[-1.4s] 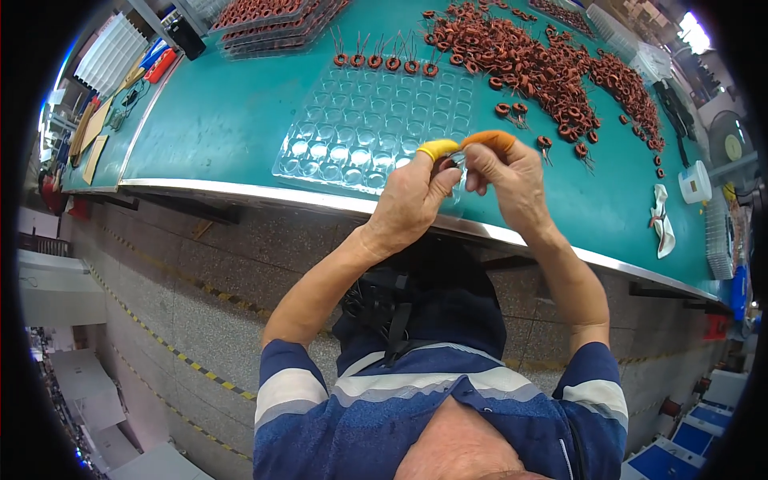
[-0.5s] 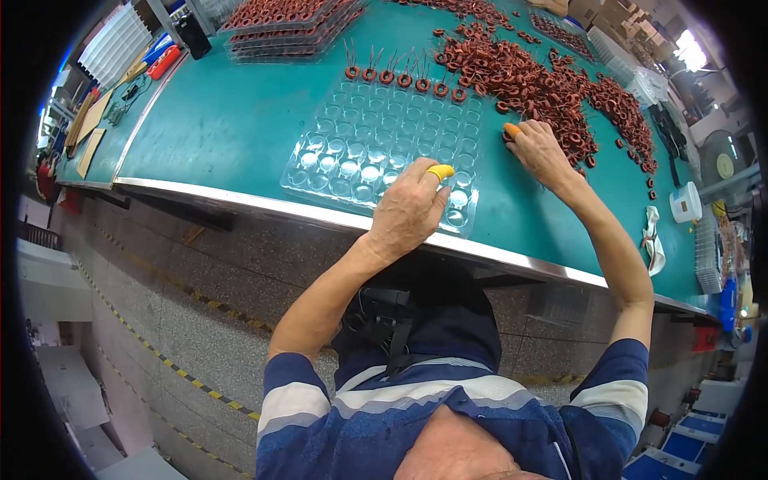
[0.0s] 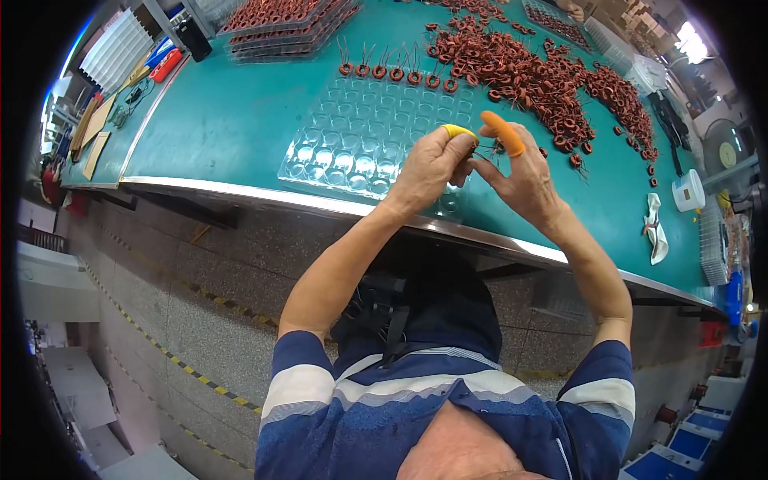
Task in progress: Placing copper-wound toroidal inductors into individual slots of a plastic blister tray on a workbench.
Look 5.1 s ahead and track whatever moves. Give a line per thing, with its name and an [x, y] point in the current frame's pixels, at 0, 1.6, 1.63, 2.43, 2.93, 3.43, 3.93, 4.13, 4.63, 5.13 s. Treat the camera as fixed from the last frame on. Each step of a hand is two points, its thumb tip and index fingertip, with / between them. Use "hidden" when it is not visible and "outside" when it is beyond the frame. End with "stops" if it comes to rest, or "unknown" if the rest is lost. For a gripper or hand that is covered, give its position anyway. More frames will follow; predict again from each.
copper-wound toroidal inductor: [466, 149] [451, 152] [453, 153] [443, 171] [450, 181] [457, 174] [454, 200] [457, 195] [446, 184] [444, 179]
left hand: [466, 136]/[474, 146] [457, 151]/[464, 135] [460, 154]/[465, 136] [453, 172]/[459, 159] [459, 182]/[466, 181] [463, 184]/[459, 164] [448, 217]/[452, 195] [462, 212]/[451, 183] [451, 186]/[460, 175] [451, 177]/[456, 178]
right hand: [476, 164]/[482, 122] [480, 160]/[477, 159] [481, 158]/[476, 160] [483, 158]/[467, 160] [477, 180]/[477, 171] [481, 176]/[467, 184] [470, 190]/[465, 198] [481, 189]/[476, 196] [467, 184]/[462, 171] [502, 159]/[476, 161]

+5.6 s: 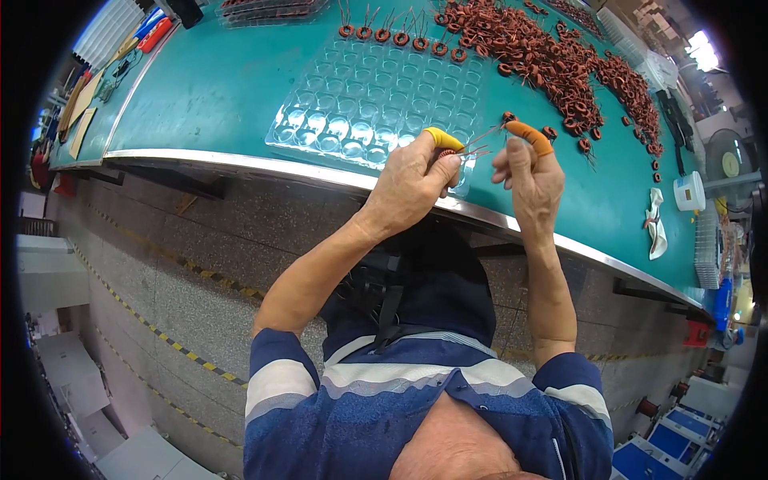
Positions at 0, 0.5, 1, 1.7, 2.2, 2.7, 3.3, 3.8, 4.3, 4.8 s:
copper-wound toroidal inductor: [449, 157] [466, 90] [476, 62] stops
copper-wound toroidal inductor: [509, 118] [509, 118] [509, 118] [487, 137] [470, 147] [470, 154] [466, 144] [462, 134] [447, 122] [460, 136]
left hand: [457, 156]/[456, 153] [455, 128]/[441, 107] [459, 162]/[460, 139] [480, 159]/[477, 127] [489, 167]/[483, 137] [490, 166]/[486, 146] [463, 138]/[470, 139] [442, 119]/[444, 120] [442, 121]/[445, 105] [452, 136]/[455, 120]
right hand: [511, 138]/[506, 131] [489, 78]/[483, 80] [487, 46]/[500, 37] [494, 121]/[484, 127] [487, 132]/[473, 126] [489, 131]/[477, 136] [492, 143]/[495, 134] [484, 120]/[475, 123] [478, 123]/[457, 128] [492, 131]/[478, 140]

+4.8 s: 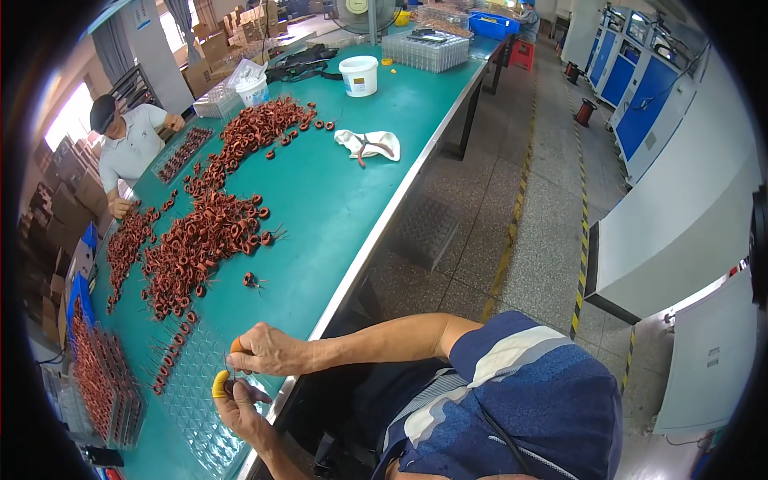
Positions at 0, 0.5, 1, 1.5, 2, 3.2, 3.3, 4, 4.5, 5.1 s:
copper-wound toroidal inductor: [229, 388] [242, 387] [234, 373] [246, 379] [241, 378] [249, 375] [247, 376] [228, 382] [196, 332] [200, 329]
left hand: [233, 383]/[225, 371] [243, 383]/[241, 370] [234, 365]/[231, 357] [254, 381]/[243, 371] [239, 381]/[240, 365] [248, 372]/[243, 359] [247, 376]/[240, 361] [241, 373]/[233, 361] [239, 382]/[231, 374] [230, 385]/[225, 377]
right hand: [229, 361]/[239, 364] [239, 362]/[244, 366] [240, 354]/[252, 361] [245, 360]/[257, 370] [250, 363]/[258, 364] [244, 366]/[243, 354] [243, 369]/[241, 358] [224, 359]/[224, 349] [189, 321]/[192, 312] [261, 295]/[254, 282]

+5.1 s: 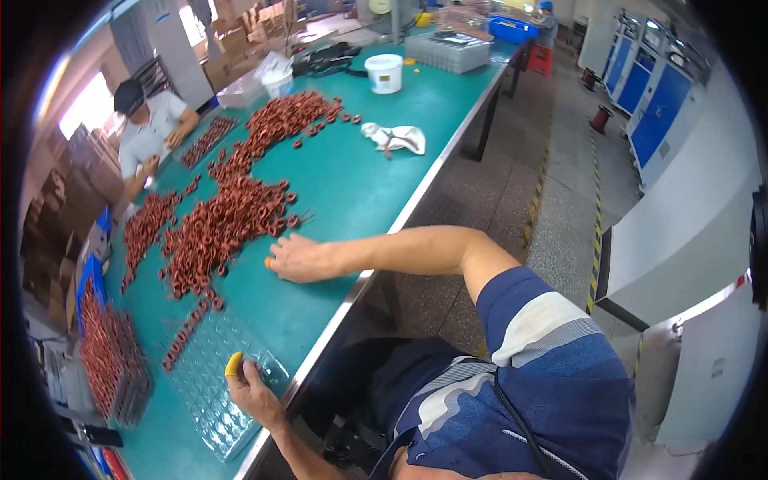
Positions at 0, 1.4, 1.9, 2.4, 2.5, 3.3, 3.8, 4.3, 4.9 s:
copper-wound toroidal inductor: hidden [270, 324] [266, 320] [261, 326] [264, 327] [252, 326] [256, 332] [274, 339] [270, 332]
left hand: [246, 361]/[241, 353] [277, 323]/[269, 305] [270, 310]/[259, 297] [260, 313]/[263, 308] [256, 318]/[260, 310] [244, 317]/[245, 308] [261, 326]/[252, 313] [276, 334]/[278, 322] [274, 323]/[269, 316]
right hand: [283, 275]/[278, 262] [271, 303]/[268, 309] [274, 306]/[282, 295] [271, 312]/[275, 305] [272, 315]/[279, 308] [268, 302]/[269, 309] [268, 299]/[274, 312] [277, 311]/[279, 318] [282, 309]/[288, 322]

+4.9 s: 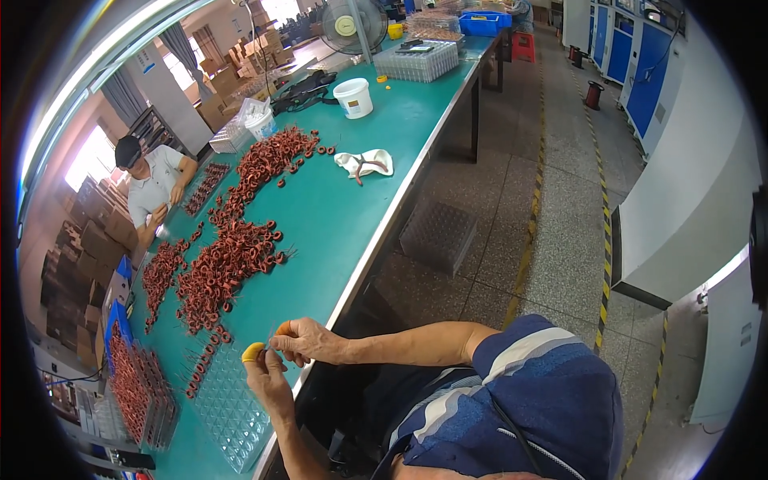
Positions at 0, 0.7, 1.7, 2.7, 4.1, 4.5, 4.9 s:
copper-wound toroidal inductor: [263, 358] [264, 368] [263, 363] [256, 386] [219, 349] stops
left hand: [267, 350]/[264, 344] [270, 365]/[265, 361] [263, 359]/[265, 347] [261, 381]/[256, 371] [284, 383]/[261, 376] [283, 383]/[263, 382] [275, 371]/[259, 374]
right hand: [271, 338]/[280, 349] [271, 354]/[278, 352] [282, 331]/[279, 326] [258, 366]/[256, 350] [205, 314]/[204, 305] [281, 257]/[279, 242] [277, 265]/[277, 254]

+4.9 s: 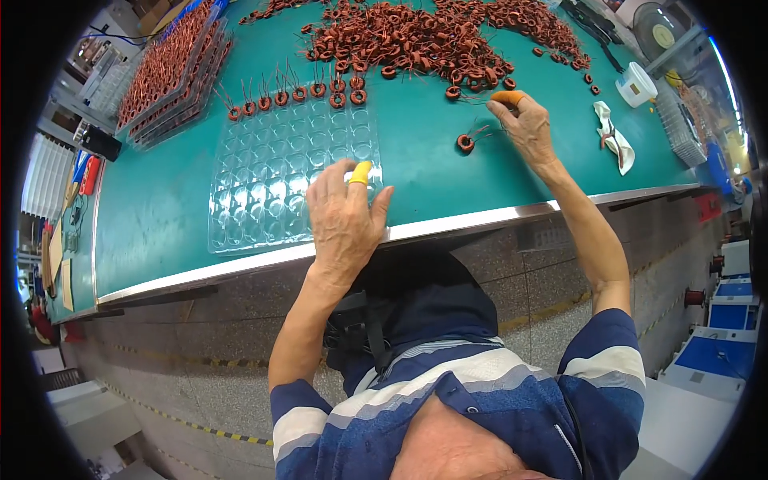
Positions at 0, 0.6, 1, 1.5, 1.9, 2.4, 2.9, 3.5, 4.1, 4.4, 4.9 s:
copper-wound toroidal inductor: [464, 143] [464, 143] [448, 155] [441, 160] [450, 189] [426, 189] [413, 185] [425, 200] [417, 190] [450, 216] [488, 197]
left hand: [389, 190]/[363, 173] [428, 174]/[418, 157] [448, 169]/[433, 143] [443, 151]/[442, 139] [442, 161]/[452, 163] [411, 153]/[429, 152] [428, 173]/[425, 150] [416, 179]/[423, 175] [424, 173]/[422, 159] [401, 226]/[405, 196] [441, 191]/[448, 164]
right hand: [490, 105]/[495, 96] [486, 148]/[464, 127] [468, 151]/[462, 138] [458, 138]/[446, 140] [458, 156]/[464, 150] [462, 133]/[440, 136] [450, 150]/[436, 161] [452, 153]/[438, 162] [450, 155]/[435, 170] [424, 188]/[414, 196] [470, 171]/[462, 178]

